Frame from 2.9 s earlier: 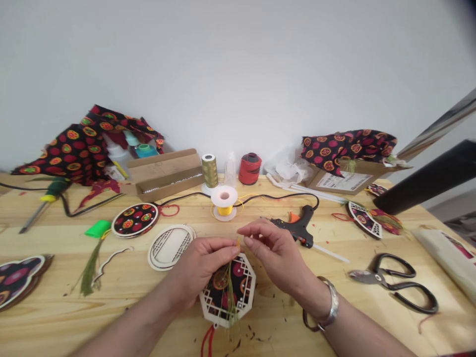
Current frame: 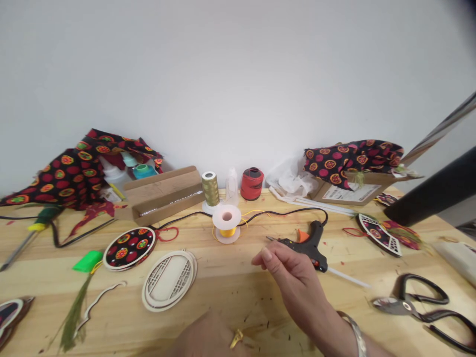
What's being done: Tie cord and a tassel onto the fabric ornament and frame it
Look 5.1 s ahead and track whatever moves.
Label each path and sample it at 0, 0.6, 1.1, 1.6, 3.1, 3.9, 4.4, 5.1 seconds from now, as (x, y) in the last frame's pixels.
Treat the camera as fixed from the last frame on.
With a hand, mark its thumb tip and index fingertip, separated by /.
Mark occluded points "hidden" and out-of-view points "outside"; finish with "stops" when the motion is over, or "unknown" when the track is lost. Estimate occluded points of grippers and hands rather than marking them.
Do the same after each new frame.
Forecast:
right hand: (262, 251)/(255, 267) (252, 267)/(249, 278) (246, 280)/(244, 277) (248, 279)/(246, 277) (250, 276)/(249, 284) (259, 257)/(255, 265) (253, 276)/(246, 274) (254, 276)/(250, 281)

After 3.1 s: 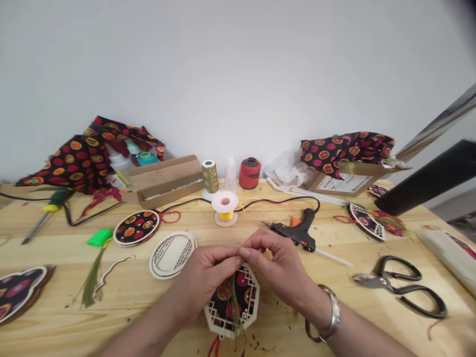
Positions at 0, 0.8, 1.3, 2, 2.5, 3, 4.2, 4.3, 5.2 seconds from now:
octagonal wood-framed fabric ornament with tassel: (232, 300) (232, 302) (233, 301) (232, 303) (233, 304) (233, 306) (231, 318) (230, 320) (231, 316)
left hand: (247, 258)/(256, 256) (247, 259)/(248, 268) (247, 260)/(253, 257) (247, 261)/(252, 263) (248, 261)/(257, 257) (250, 266)/(260, 266) (249, 269)/(251, 281) (250, 274)/(253, 282) (249, 270)/(255, 269)
right hand: (243, 250)/(242, 257) (252, 234)/(249, 241) (246, 250)/(240, 247) (247, 250)/(243, 253) (248, 253)/(249, 261) (245, 257)/(251, 263) (245, 262)/(238, 260) (246, 266)/(239, 265) (242, 260)/(249, 263)

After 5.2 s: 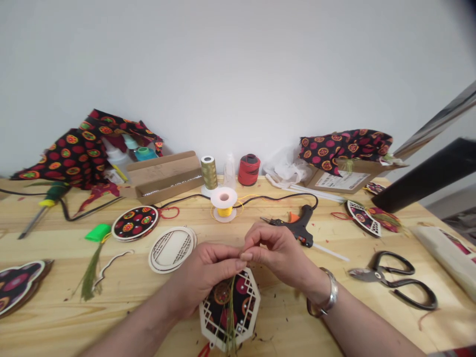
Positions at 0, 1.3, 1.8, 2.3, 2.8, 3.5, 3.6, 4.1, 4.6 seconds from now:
left hand: (247, 264)/(253, 263) (247, 256)/(251, 266) (247, 256)/(248, 266) (246, 255)/(252, 257) (245, 256)/(253, 254) (245, 256)/(253, 252) (245, 255)/(252, 251) (245, 256)/(250, 260) (246, 254)/(250, 254)
right hand: (240, 254)/(247, 257) (246, 237)/(253, 259) (248, 241)/(250, 251) (242, 247)/(240, 251) (242, 248)/(243, 255) (245, 247)/(244, 257) (245, 248)/(244, 256) (252, 240)/(241, 238) (243, 243)/(241, 243)

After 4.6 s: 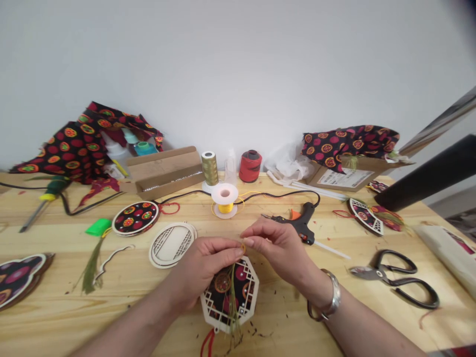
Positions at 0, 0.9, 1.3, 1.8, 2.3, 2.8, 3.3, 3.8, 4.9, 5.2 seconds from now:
octagonal wood-framed fabric ornament with tassel: (230, 295) (231, 295) (230, 293) (230, 289) (229, 281) stops
left hand: (246, 250)/(250, 250) (248, 252)/(253, 246) (246, 250)/(252, 245) (246, 247)/(247, 253) (243, 241)/(245, 246) (242, 240)/(244, 242) (242, 240)/(244, 244) (243, 241)/(244, 244) (241, 238)/(243, 242) (241, 238)/(243, 239)
right hand: (243, 239)/(242, 239) (247, 240)/(251, 252) (245, 239)/(241, 248) (260, 220)/(258, 228) (254, 225)/(257, 232) (254, 226)/(258, 231) (263, 217)/(274, 240) (250, 229)/(250, 236) (253, 226)/(256, 237) (251, 231)/(246, 226)

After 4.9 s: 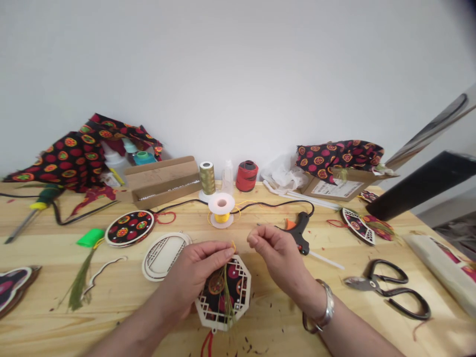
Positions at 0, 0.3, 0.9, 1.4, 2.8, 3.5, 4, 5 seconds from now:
octagonal wood-framed fabric ornament with tassel: (223, 293) (223, 293) (223, 284) (226, 283) (230, 269) (226, 277) (223, 279) (222, 280)
left hand: (238, 249)/(240, 253) (238, 249)/(240, 250) (233, 245)/(236, 241) (230, 240)/(231, 227) (224, 241)/(222, 230) (229, 245)/(231, 239) (228, 244)/(230, 240) (231, 247)/(232, 247)
right hand: (250, 236)/(252, 248) (247, 242)/(243, 236) (230, 257)/(238, 271) (232, 256)/(241, 268) (238, 249)/(246, 258) (233, 255)/(241, 264) (232, 257)/(239, 266) (230, 257)/(238, 268)

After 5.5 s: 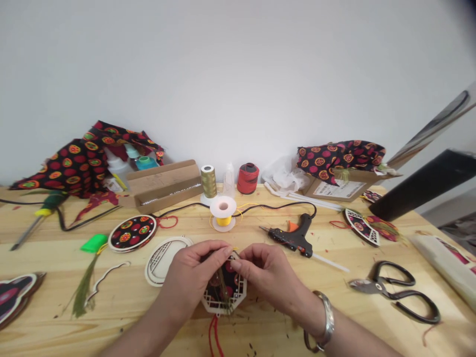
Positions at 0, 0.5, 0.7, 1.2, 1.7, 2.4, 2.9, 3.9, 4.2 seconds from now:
black hot glue gun: (295, 237) (292, 241) (291, 241) (290, 224) (292, 241) (281, 255) stops
left hand: (233, 248)/(234, 249) (234, 249)/(235, 252) (233, 248)/(232, 250) (233, 247)/(233, 249) (229, 244)/(228, 245) (228, 242)/(227, 242) (231, 243)/(230, 244) (230, 242)/(230, 242) (229, 241)/(228, 240)
right hand: (230, 263)/(235, 270) (308, 232)/(285, 231) (302, 233)/(282, 235) (288, 239)/(279, 222) (275, 252)/(274, 253) (273, 266)/(268, 264) (272, 269)/(267, 266) stops

